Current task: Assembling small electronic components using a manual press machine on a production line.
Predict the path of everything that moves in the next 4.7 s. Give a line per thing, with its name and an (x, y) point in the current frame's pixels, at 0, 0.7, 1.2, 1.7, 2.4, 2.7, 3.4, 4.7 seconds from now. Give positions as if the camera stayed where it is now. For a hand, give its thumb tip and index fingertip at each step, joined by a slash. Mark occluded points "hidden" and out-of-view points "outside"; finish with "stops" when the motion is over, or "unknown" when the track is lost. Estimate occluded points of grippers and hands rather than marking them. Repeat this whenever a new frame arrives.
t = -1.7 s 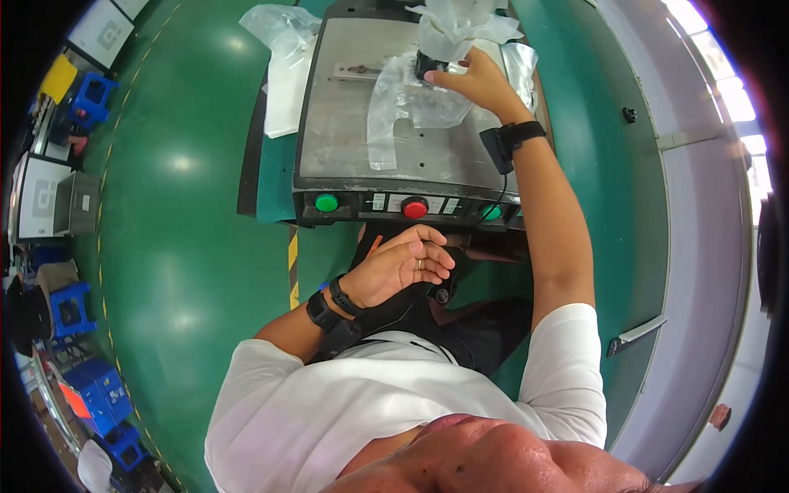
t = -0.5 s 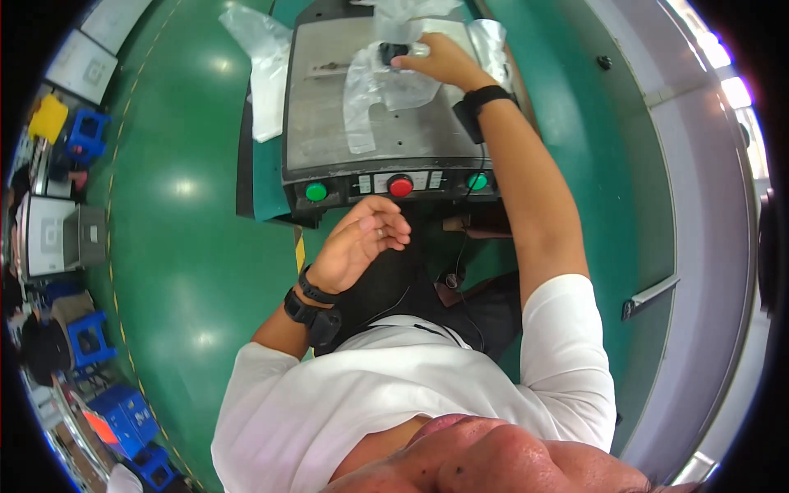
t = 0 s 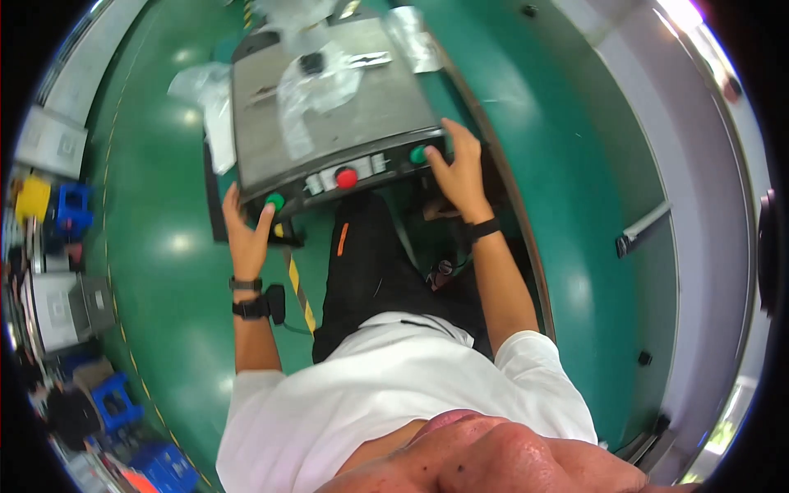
black three-pin plug adapter: (312, 63) (312, 63) (312, 63) (312, 63) (312, 63) (312, 63) (303, 78) (191, 203)
black three-pin plug adapter: (645, 359) (645, 359) (645, 359) (645, 359) (641, 327) (636, 326) (639, 236) (294, 77)
left hand: (268, 206)/(236, 185) (262, 219)/(232, 197) (264, 221)/(233, 199) (261, 214)/(232, 191) (241, 167)/(222, 153) (258, 126)/(244, 112) (311, 90)/(296, 66) (205, 219)/(204, 195)
right hand: (432, 147)/(446, 122) (410, 170)/(430, 140) (412, 168)/(432, 142) (413, 172)/(432, 144) (645, 319)/(641, 332) (630, 316)/(635, 324) (629, 241)/(643, 219) (316, 82)/(314, 62)

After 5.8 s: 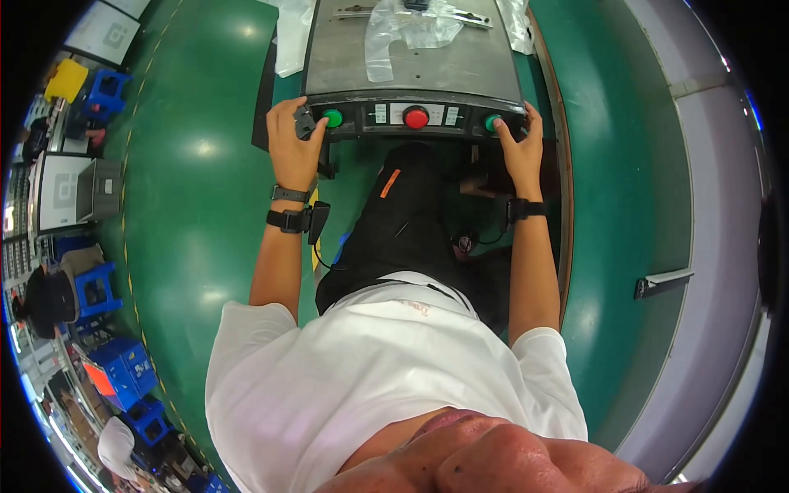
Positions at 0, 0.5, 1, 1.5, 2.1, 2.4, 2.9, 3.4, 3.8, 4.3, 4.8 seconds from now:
black three-pin plug adapter: (304, 121) (307, 128) (305, 131) (478, 184) (517, 205) (508, 189) (509, 164) (678, 203) (671, 223) (678, 177) (678, 177)
black three-pin plug adapter: (417, 4) (417, 4) (417, 4) (417, 4) (417, 4) (417, 4) (417, 4) (417, 4) (391, 4) (359, 7) (473, 174)
left hand: (323, 120)/(304, 100) (324, 123)/(308, 104) (326, 126)/(308, 105) (452, 165)/(493, 142) (508, 228)/(508, 159) (508, 215)/(507, 144) (508, 201)/(501, 108) (408, 21)/(396, 1) (383, 12)/outside (354, 18)/(345, 6) (434, 146)/(496, 158)
right hand: (497, 121)/(524, 104) (494, 122)/(523, 106) (491, 127)/(520, 108) (499, 212)/(530, 181) (508, 224)/(540, 203) (483, 207)/(505, 169) (498, 198)/(526, 144) (671, 199)/(678, 201) (662, 222)/(672, 229) (682, 203)/(691, 201) (487, 197)/(510, 169)

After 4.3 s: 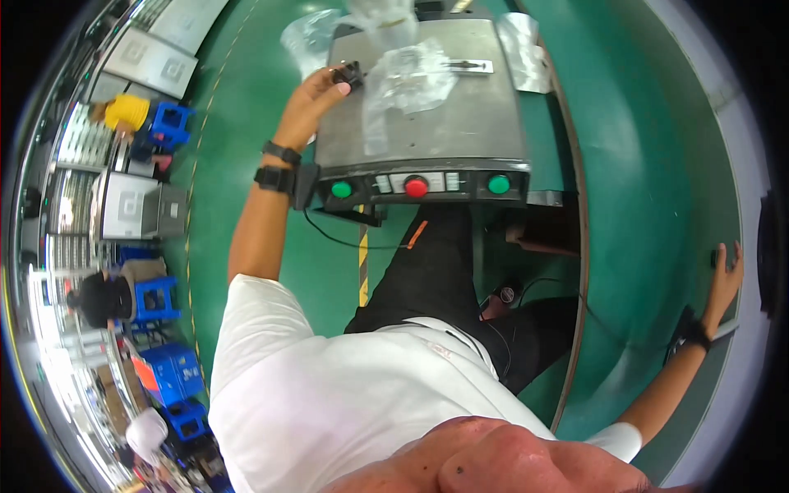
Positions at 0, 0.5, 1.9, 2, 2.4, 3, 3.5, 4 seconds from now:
black three-pin plug adapter: (349, 76) (403, 283) (490, 285) (537, 278) (715, 279) (730, 335) stops
left hand: (346, 89)/(342, 73) (380, 240)/(465, 236) (487, 307)/(485, 223) (499, 291)/(497, 214) (489, 292)/(504, 275) (301, 461)/outside unknown
right hand: (724, 243)/(734, 238) (441, 283)/(454, 259) (483, 303)/(504, 251) (506, 292)/(535, 241) (700, 268)/(714, 277) (682, 246)/(707, 246) (649, 281)/(653, 277) (667, 296)/(664, 293)

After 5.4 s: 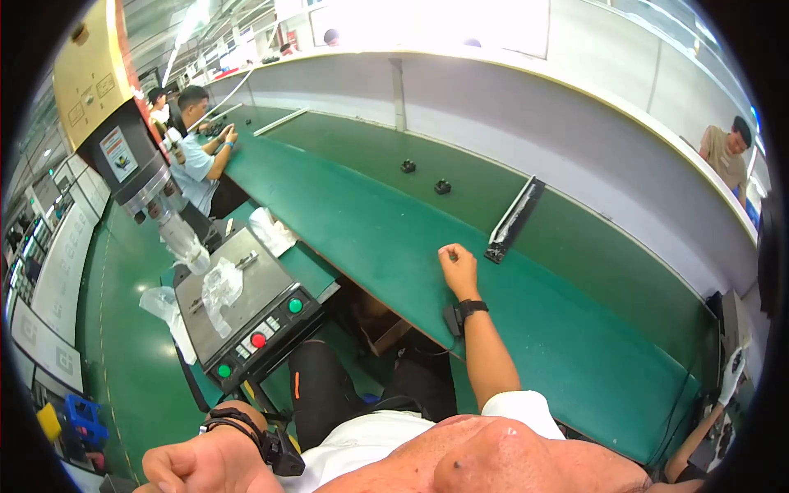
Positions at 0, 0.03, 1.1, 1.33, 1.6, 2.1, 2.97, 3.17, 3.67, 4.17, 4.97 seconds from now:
right hand: (444, 250)/(445, 252) (442, 250)/(443, 252) (434, 255)/(440, 265) (428, 252)/(434, 264) (426, 256)/(431, 266) (413, 259)/(419, 270) (426, 259)/(431, 270) (432, 263)/(437, 274) (436, 260)/(442, 270) (439, 259)/(445, 269) (448, 254)/(455, 264)

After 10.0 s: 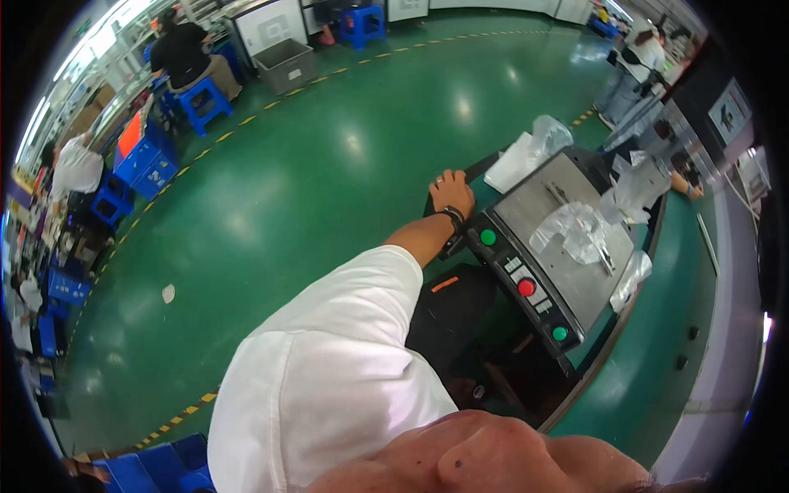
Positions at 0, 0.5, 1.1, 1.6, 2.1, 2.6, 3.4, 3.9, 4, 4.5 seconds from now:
left hand: (463, 187)/(459, 175) (452, 179)/(450, 171) (461, 187)/(461, 171) (460, 191)/(463, 175) (457, 186)/(460, 172) (488, 193)/(486, 187) (501, 453)/(528, 462) stops

